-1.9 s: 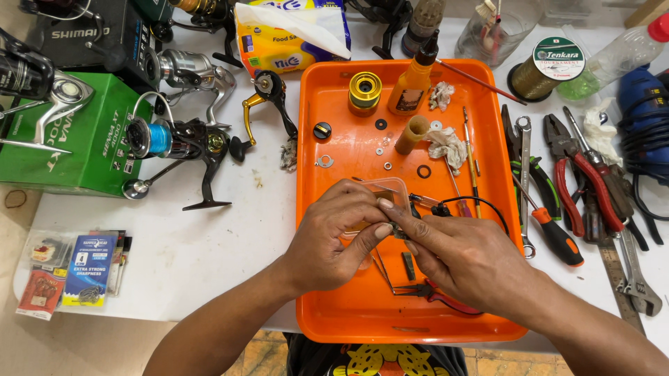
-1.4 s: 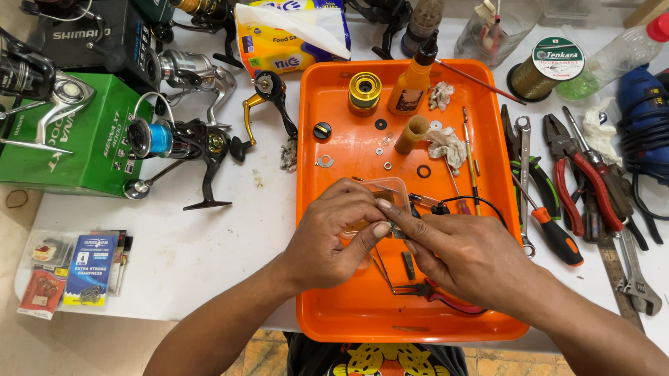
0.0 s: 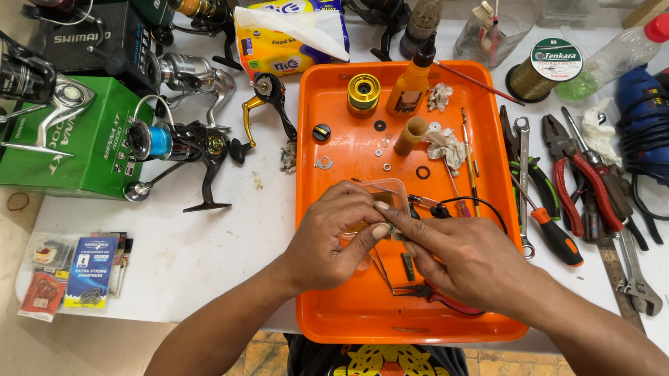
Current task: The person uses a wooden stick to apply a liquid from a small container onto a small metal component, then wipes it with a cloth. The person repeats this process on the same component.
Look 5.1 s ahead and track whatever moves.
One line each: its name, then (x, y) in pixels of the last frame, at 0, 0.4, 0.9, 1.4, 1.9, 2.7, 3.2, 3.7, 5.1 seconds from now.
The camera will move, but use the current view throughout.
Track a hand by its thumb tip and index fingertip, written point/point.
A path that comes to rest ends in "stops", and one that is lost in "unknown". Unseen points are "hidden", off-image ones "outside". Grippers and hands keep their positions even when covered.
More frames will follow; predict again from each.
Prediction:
small metal bearing: (391, 229) (391, 229) (390, 230) (391, 230) (391, 230) (401, 239) (390, 230) (389, 228) (388, 239)
small blade tool with yellowish handle: (403, 236) (408, 244) (402, 238) (403, 236) (403, 236) (435, 231) (405, 237) (402, 235) (420, 245)
left hand: (387, 229)/(383, 233) (386, 228)/(377, 233) (387, 228)/(378, 236) (388, 228)/(379, 237) (385, 230)/(375, 238) (396, 237)/(388, 246) (385, 230)/(374, 237) (386, 228)/(384, 234) (386, 237)/(375, 247)
right hand: (416, 247)/(383, 209) (415, 255)/(385, 208) (415, 249)/(381, 212) (417, 249)/(381, 212) (417, 246)/(381, 213) (408, 237)/(407, 246) (412, 249)/(386, 208) (410, 245)/(382, 212) (413, 254)/(401, 243)

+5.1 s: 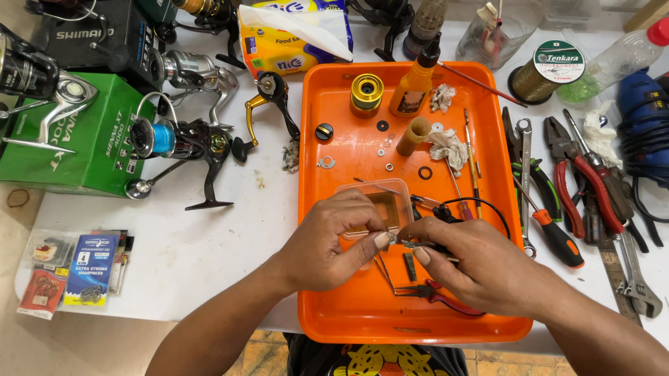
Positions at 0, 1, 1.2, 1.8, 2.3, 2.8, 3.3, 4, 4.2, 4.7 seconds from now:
small blade tool with yellowish handle: (423, 244) (409, 250) (408, 247) (406, 242) (408, 242) (407, 240) (407, 239) (408, 237) (408, 236) (438, 237)
left hand: (390, 237)/(379, 246) (392, 235)/(381, 245) (392, 234)/(385, 242) (393, 232)/(389, 238) (393, 233)/(390, 236) (393, 232)/(391, 235) (394, 232)/(392, 235) (394, 232)/(390, 233) (394, 233)/(391, 234) (399, 240)/(388, 248)
right hand: (416, 253)/(404, 243) (415, 259)/(390, 218) (413, 257)/(388, 216) (415, 253)/(390, 213) (417, 252)/(389, 215) (415, 250)/(388, 213) (416, 249)/(389, 213) (416, 247)/(391, 215) (418, 245)/(392, 213) (408, 242)/(408, 247)

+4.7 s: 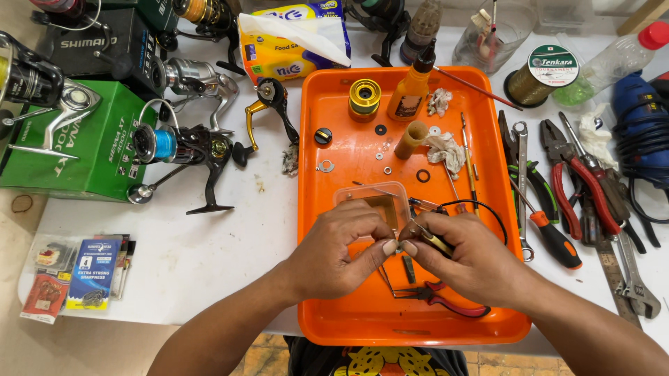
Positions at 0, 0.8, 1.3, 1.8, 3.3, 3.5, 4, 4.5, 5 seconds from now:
small metal bearing: (399, 245) (392, 234) (395, 237) (395, 238) stops
small blade tool with yellowish handle: (435, 240) (420, 237) (406, 247) (405, 246) (404, 247) (405, 247) (404, 248) (401, 252) (414, 253)
left hand: (396, 243)/(386, 251) (383, 236)/(378, 239) (388, 240)/(380, 243) (387, 239)/(383, 241) (388, 239)/(381, 244) stops
right hand: (405, 246)/(406, 250) (420, 249)/(400, 207) (412, 256)/(393, 222) (417, 256)/(393, 223) (416, 258)/(388, 221) (420, 257)/(389, 225) (419, 257)/(391, 228) (409, 263)/(387, 228) (416, 261)/(399, 231)

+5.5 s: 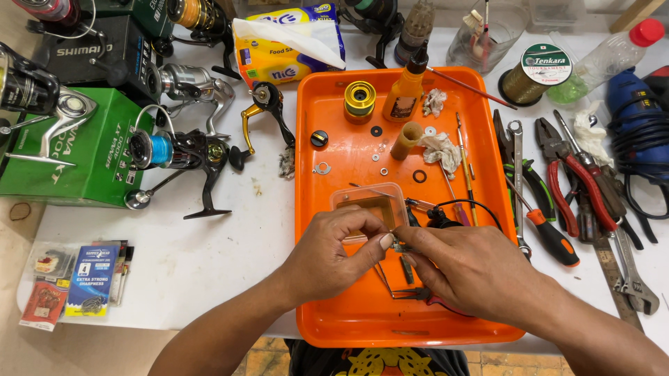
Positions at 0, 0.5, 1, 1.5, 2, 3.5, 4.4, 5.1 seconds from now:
small blade tool with yellowish handle: (405, 249) (403, 250) (404, 254) (406, 254) (423, 241) (398, 247) stops
right hand: (413, 259)/(398, 228) (416, 260)/(397, 234) (411, 261)/(394, 233) (419, 260)/(394, 238) (403, 254)/(410, 246) (405, 259)/(382, 218) stops

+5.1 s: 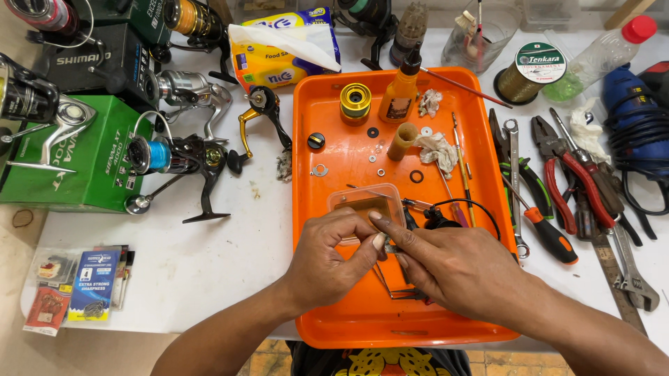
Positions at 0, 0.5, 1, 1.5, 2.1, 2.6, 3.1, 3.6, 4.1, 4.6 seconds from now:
small blade tool with yellowish handle: (395, 250) (397, 247) (397, 242) (397, 243) (397, 244) (399, 247) (399, 245) (399, 241) (432, 233) (427, 237)
right hand: (406, 261)/(375, 219) (410, 259)/(377, 217) (411, 255)/(377, 215) (412, 257)/(377, 216) (414, 253)/(377, 218) (416, 255)/(377, 221) (417, 256)/(377, 222) (413, 248)/(380, 218) (402, 243)/(403, 242) (407, 246)/(402, 236)

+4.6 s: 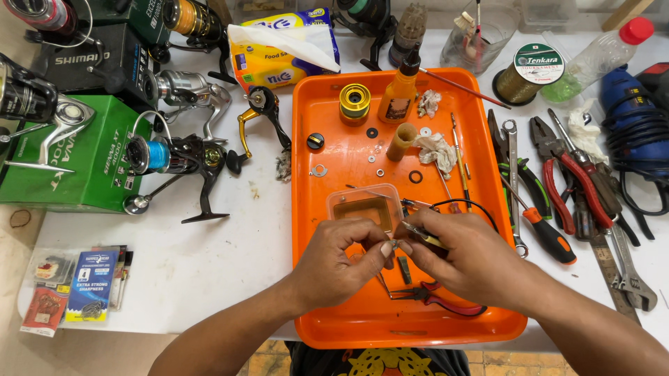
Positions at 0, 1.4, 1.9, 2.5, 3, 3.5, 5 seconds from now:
small blade tool with yellowish handle: (426, 237) (397, 247) (396, 246) (396, 245) (398, 246) (395, 242) (427, 235)
right hand: (406, 246)/(401, 237) (404, 257)/(375, 220) (411, 255)/(378, 222) (410, 255)/(377, 222) (410, 259)/(380, 218) (411, 253)/(378, 221) (403, 243)/(398, 227)

